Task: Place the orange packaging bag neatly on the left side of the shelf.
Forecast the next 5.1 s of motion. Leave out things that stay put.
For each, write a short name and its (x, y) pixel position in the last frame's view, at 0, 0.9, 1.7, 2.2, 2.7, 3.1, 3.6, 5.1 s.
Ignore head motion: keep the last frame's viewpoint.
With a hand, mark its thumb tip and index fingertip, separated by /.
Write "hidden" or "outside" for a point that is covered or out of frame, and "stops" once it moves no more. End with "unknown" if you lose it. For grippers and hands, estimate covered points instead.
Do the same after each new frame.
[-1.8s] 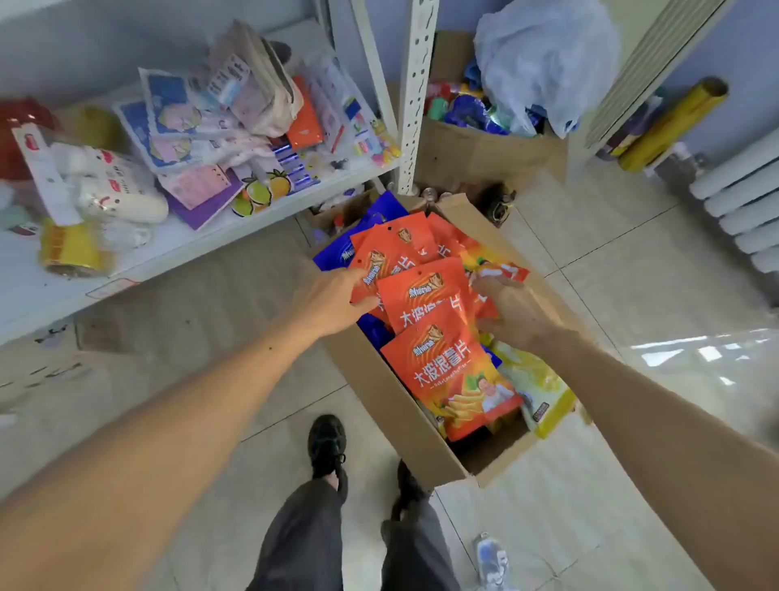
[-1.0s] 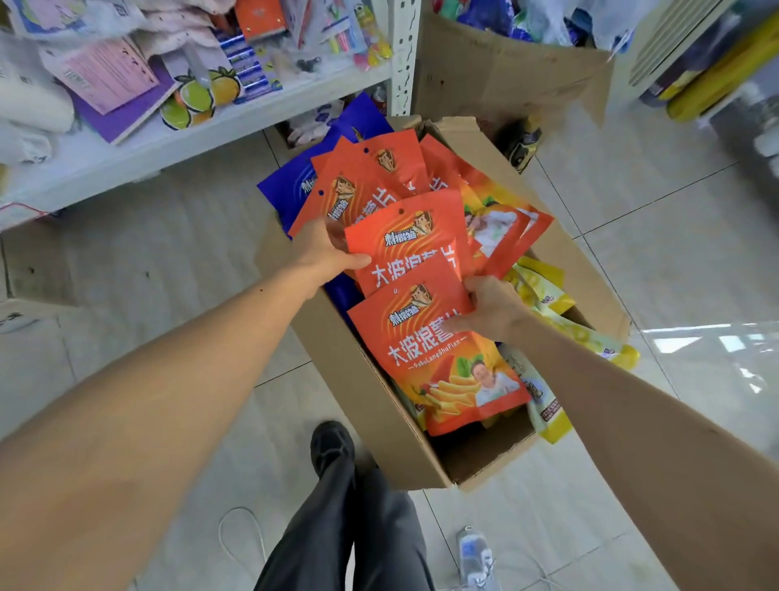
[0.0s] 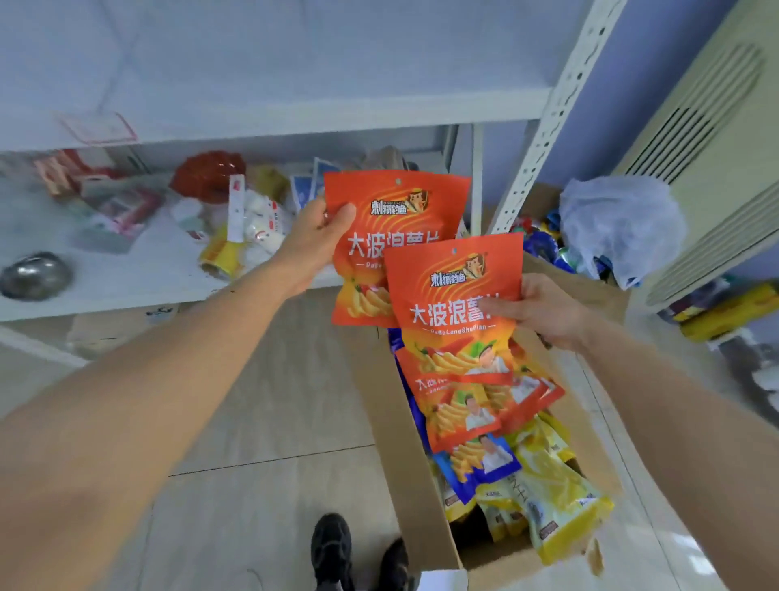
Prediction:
orange chip bag: (389, 238) outside outside outside outside outside outside outside
orange chip bag: (455, 311) outside outside outside outside outside outside outside
left hand: (355, 203)/(355, 200) outside outside outside outside outside outside outside
right hand: (479, 306)/(470, 295) outside outside outside outside outside outside outside

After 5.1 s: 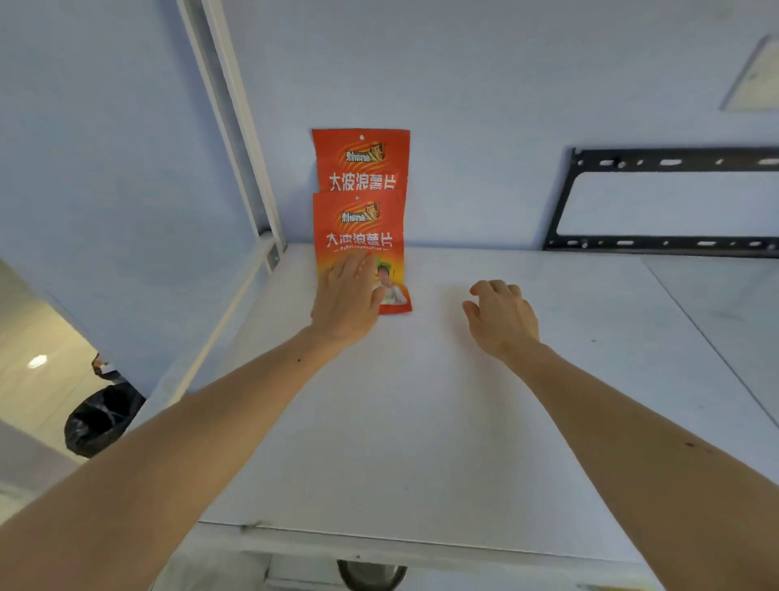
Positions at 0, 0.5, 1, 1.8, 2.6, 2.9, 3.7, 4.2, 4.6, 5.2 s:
left hand: (380, 286)/(374, 262) (660, 398)/(657, 362) outside outside outside outside outside outside unknown
right hand: (473, 298)/(477, 287) outside outside outside outside outside outside outside outside outside

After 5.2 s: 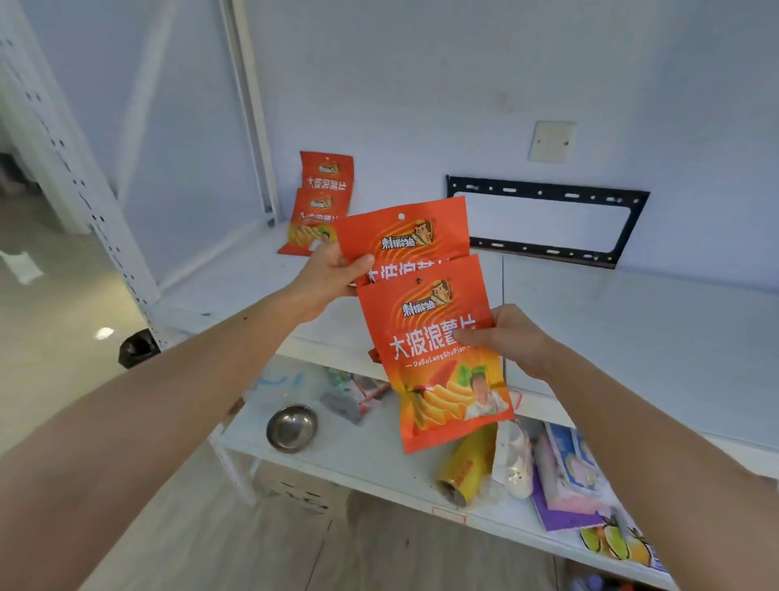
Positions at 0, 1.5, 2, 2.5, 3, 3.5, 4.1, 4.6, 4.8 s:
orange chip bag: (407, 250) (305, 227) stops
orange chip bag: (436, 353) (308, 266) (300, 270) (294, 266) (292, 271) (289, 265) (288, 256) stops
left hand: (375, 258)/(378, 241) (285, 217)/(282, 221) (278, 223)/(283, 236) (277, 235)/(282, 241) (279, 230)/(283, 246) (280, 214)/(279, 224) (391, 251)/(391, 244) (612, 386)/(616, 366) (732, 460)/(741, 439)
right hand: (451, 334)/(450, 325) (314, 253)/(322, 252) (309, 250)/(334, 259) (326, 254)/(322, 254) (313, 249)/(334, 258) (323, 240)/(343, 254) (423, 291)/(434, 291) (654, 461)/(666, 458) (765, 558)/(778, 560)

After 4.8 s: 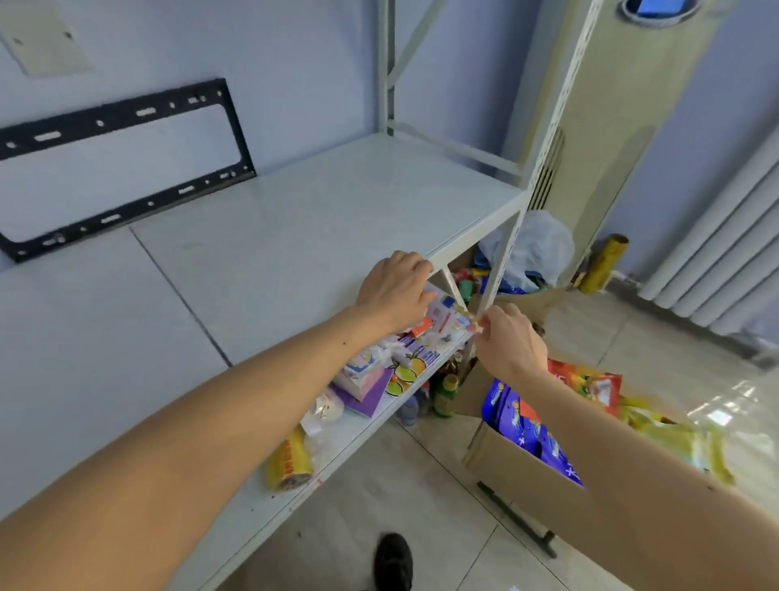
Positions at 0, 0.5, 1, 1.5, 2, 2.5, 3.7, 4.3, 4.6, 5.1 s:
orange chip bag: (584, 388) (584, 388) (584, 388) (584, 388) (570, 395) (579, 381) (461, 262) outside outside outside
orange chip bag: hidden hidden hidden (567, 363) (567, 363) (604, 370) (485, 223) (28, 357) outside outside
left hand: (434, 285)/(428, 264) (549, 281)/(540, 266) (582, 353)/(567, 348) (579, 414)/(561, 422) (571, 404)/(554, 420) (579, 397)/(568, 401) (461, 291)/(421, 295) outside outside outside
right hand: (480, 328)/(484, 322) (622, 318)/(619, 312) (635, 345)/(628, 337) (595, 384)/(590, 363) (584, 393)/(582, 366) (598, 390)/(586, 375) (508, 242)/(517, 259) (18, 390)/(52, 425) outside outside

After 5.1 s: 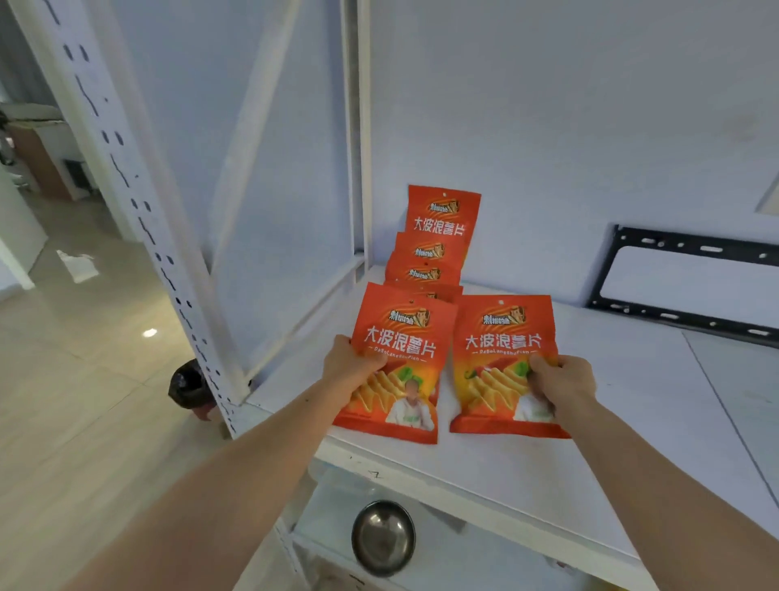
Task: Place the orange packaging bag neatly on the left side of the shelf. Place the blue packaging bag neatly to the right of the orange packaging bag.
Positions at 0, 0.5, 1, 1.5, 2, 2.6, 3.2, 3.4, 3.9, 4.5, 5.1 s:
orange chip bag: (396, 363) (410, 347) (408, 306) (404, 293) stops
orange chip bag: (506, 364) (510, 338) (436, 382) (414, 379) (386, 369) stops
left hand: (387, 352)/(361, 347) (398, 335)/(382, 316) (381, 299)/(395, 316) (411, 334)/(384, 317) (387, 322)/(370, 311) (381, 319)/(363, 306) (417, 321)/(406, 282) (485, 361)/(480, 314) outside outside unknown
right hand: (532, 362)/(529, 375) (543, 339)/(565, 346) (463, 380)/(462, 391) (430, 362)/(461, 365) (402, 344)/(445, 350) (401, 332)/(433, 342) (475, 365)/(496, 359) (557, 412)/(576, 399) outside unknown

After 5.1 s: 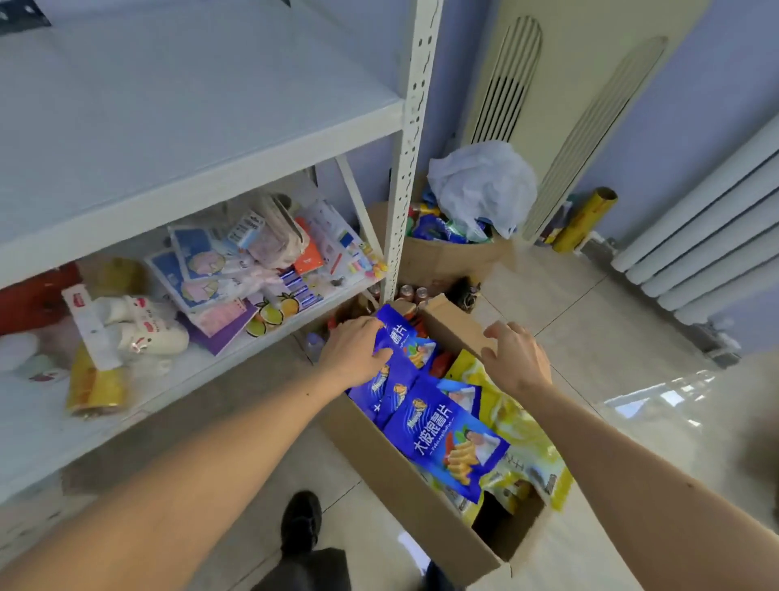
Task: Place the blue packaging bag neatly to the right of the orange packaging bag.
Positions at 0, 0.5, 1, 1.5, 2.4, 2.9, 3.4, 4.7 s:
blue chip bag: (444, 437) (444, 437) (448, 436) (470, 401) (456, 360) (416, 341) (218, 349) outside
blue chip bag: (400, 389) (400, 389) (400, 389) (412, 410) (396, 364) (335, 293) outside outside
left hand: (391, 345)/(380, 327) (410, 413)/(395, 396) (404, 407)/(385, 392) (404, 403)/(379, 387) (399, 338)/(388, 344) (349, 274)/(341, 270) outside outside
right hand: (487, 345)/(487, 331) (462, 400)/(471, 388) (461, 422)/(463, 410) (485, 396)/(488, 387) (466, 345)/(469, 347) (427, 323)/(424, 289) (179, 279)/(200, 255) outside

